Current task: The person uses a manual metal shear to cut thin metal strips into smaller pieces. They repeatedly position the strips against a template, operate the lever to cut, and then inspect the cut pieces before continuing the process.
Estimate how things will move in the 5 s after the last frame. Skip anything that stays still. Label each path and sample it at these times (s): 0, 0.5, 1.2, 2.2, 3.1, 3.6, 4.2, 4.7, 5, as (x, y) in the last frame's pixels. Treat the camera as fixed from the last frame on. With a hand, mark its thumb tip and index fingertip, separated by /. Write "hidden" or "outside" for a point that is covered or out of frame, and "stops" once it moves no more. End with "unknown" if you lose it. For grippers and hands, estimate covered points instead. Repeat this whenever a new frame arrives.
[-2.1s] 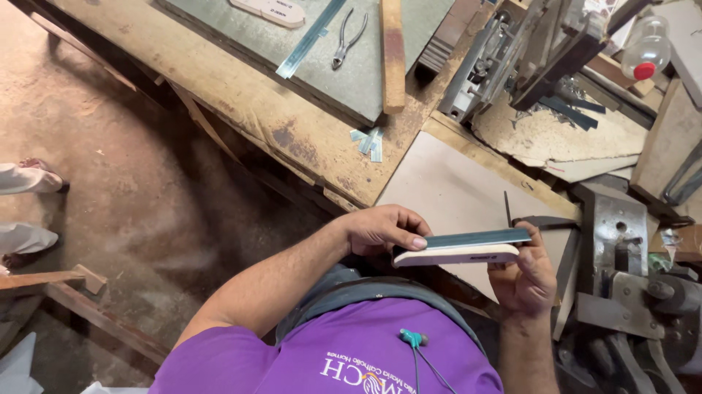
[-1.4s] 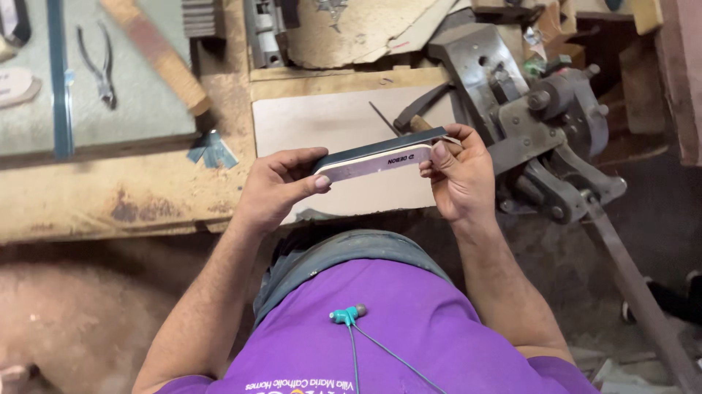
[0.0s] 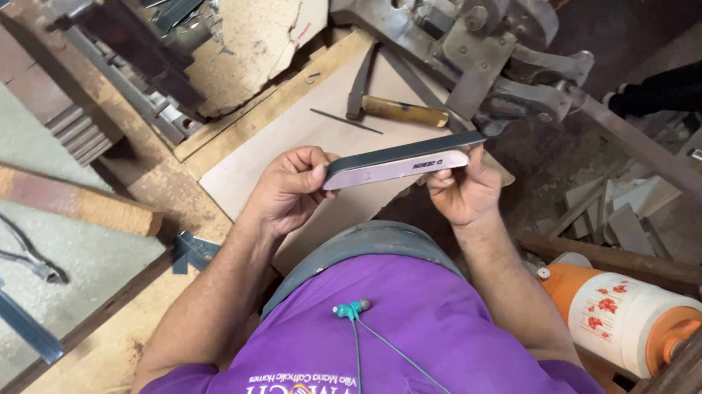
bent dark blue steel strip: (404, 151) (388, 151) (377, 140) (363, 135) (347, 136) (298, 83) outside outside outside
pale pink rounded template with black logo: (395, 169) (378, 169) (373, 158) (359, 150) (347, 191) (331, 218) stops
long steel shear lever: (647, 151) (647, 151) (647, 151) (647, 151) (647, 151) (647, 151) (662, 195) (652, 189) (652, 190)
left hand: (319, 170)/(324, 169) (300, 166)/(311, 166) (303, 159)/(315, 167) (290, 157)/(303, 160) (288, 154)/(293, 156) (316, 153)/(305, 138) (377, 27)/(378, 16) (387, 23)/(380, 19) (389, 19)/(384, 14)
right hand: (483, 149)/(465, 147) (463, 147)/(441, 150) (444, 135)/(427, 139) (433, 138)/(404, 134) (413, 127)/(376, 123) (387, 153)/(384, 151) (569, 149)/(613, 123) (628, 176)/(641, 165) (603, 180)/(619, 170)

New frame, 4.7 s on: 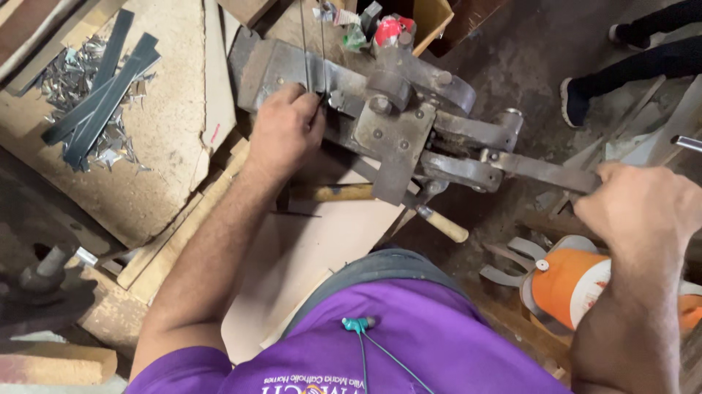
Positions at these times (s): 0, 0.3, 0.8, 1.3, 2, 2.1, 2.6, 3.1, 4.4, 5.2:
bent dark blue steel strip: (314, 46) (315, 44) (331, 30) (326, 28) (297, 147) (281, 190) (195, 275) (219, 288) (274, 272) (295, 282)
pale pink rounded template with black logo: (305, 320) (305, 320) (305, 320) (305, 320) (305, 320) (305, 320) (288, 304) (302, 282) (254, 331) (278, 329)
long steel shear lever: (620, 190) (618, 190) (625, 192) (635, 194) (439, 320) stops
left hand: (319, 111)/(311, 110) (320, 107)/(314, 105) (322, 107)/(318, 102) (322, 101)/(318, 97) (313, 195)/(295, 187) (278, 229)/(262, 221) (156, 337)/(163, 322) (162, 336)/(179, 320) (210, 302)/(238, 289) (252, 299)/(263, 299)
right hand: (587, 196)/(598, 181) (565, 202)/(580, 187) (576, 205)/(578, 189) (575, 202)/(580, 183) (442, 213)/(460, 188) (374, 273)/(374, 247) (312, 279)/(305, 273) (330, 249)/(315, 254) (297, 293)/(286, 287) (310, 292)/(298, 294)

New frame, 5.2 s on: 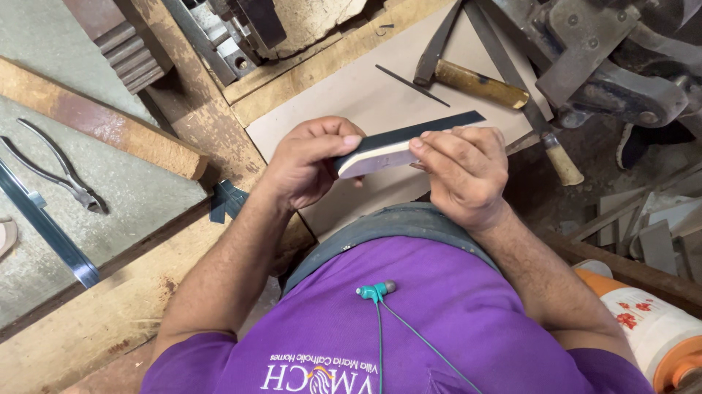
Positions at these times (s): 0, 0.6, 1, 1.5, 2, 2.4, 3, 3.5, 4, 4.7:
bent dark blue steel strip: (406, 135) (403, 144) (410, 114) (416, 133) (411, 135) (414, 142) (395, 148) (382, 152) (437, 36) outside
pale pink rounded template with black logo: (399, 156) (392, 173) (420, 132) (429, 144) (426, 145) (438, 146) (408, 150) (414, 143) (432, 158) (344, 181)
left hand: (350, 137)/(357, 145) (378, 154)/(386, 153) (383, 150)/(384, 142) (388, 166)/(391, 158) (402, 162)/(400, 156) (407, 130)/(392, 102) (370, 163)/(392, 152) (360, 169)/(375, 156) (377, 77)/(386, 70) outside
right hand: (418, 153)/(412, 143) (409, 166)/(397, 157) (442, 140)/(491, 89) (436, 136)/(453, 90) (428, 135)/(441, 102) (425, 144)/(430, 110) (412, 161)/(399, 138) (414, 153)/(401, 125) (378, 186)/(371, 164) (673, 221)/outside

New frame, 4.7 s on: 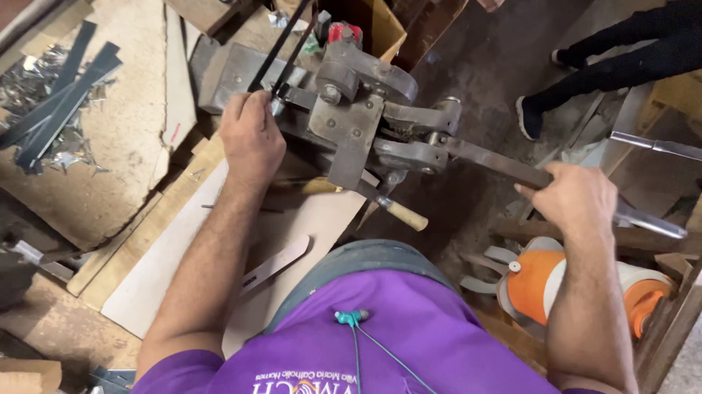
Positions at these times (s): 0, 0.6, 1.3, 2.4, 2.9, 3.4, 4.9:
bent dark blue steel strip: (285, 46) (285, 46) (285, 42) (258, 29) (260, 40) (252, 81) (219, 224)
long steel shear lever: (565, 186) (569, 193) (571, 193) (566, 195) (567, 196) (580, 203) (580, 203)
left hand: (268, 108)/(269, 98) (276, 110)/(275, 96) (279, 107)/(276, 94) (278, 110)/(272, 98) (274, 110)/(267, 103) (244, 155)/(229, 160) (221, 275)/(201, 294)
right hand: (513, 186)/(535, 180) (525, 205)/(552, 199) (560, 215)/(572, 193) (554, 214)/(564, 194) (553, 213)/(561, 192) (453, 211)/(464, 176) (419, 371)/(377, 336)

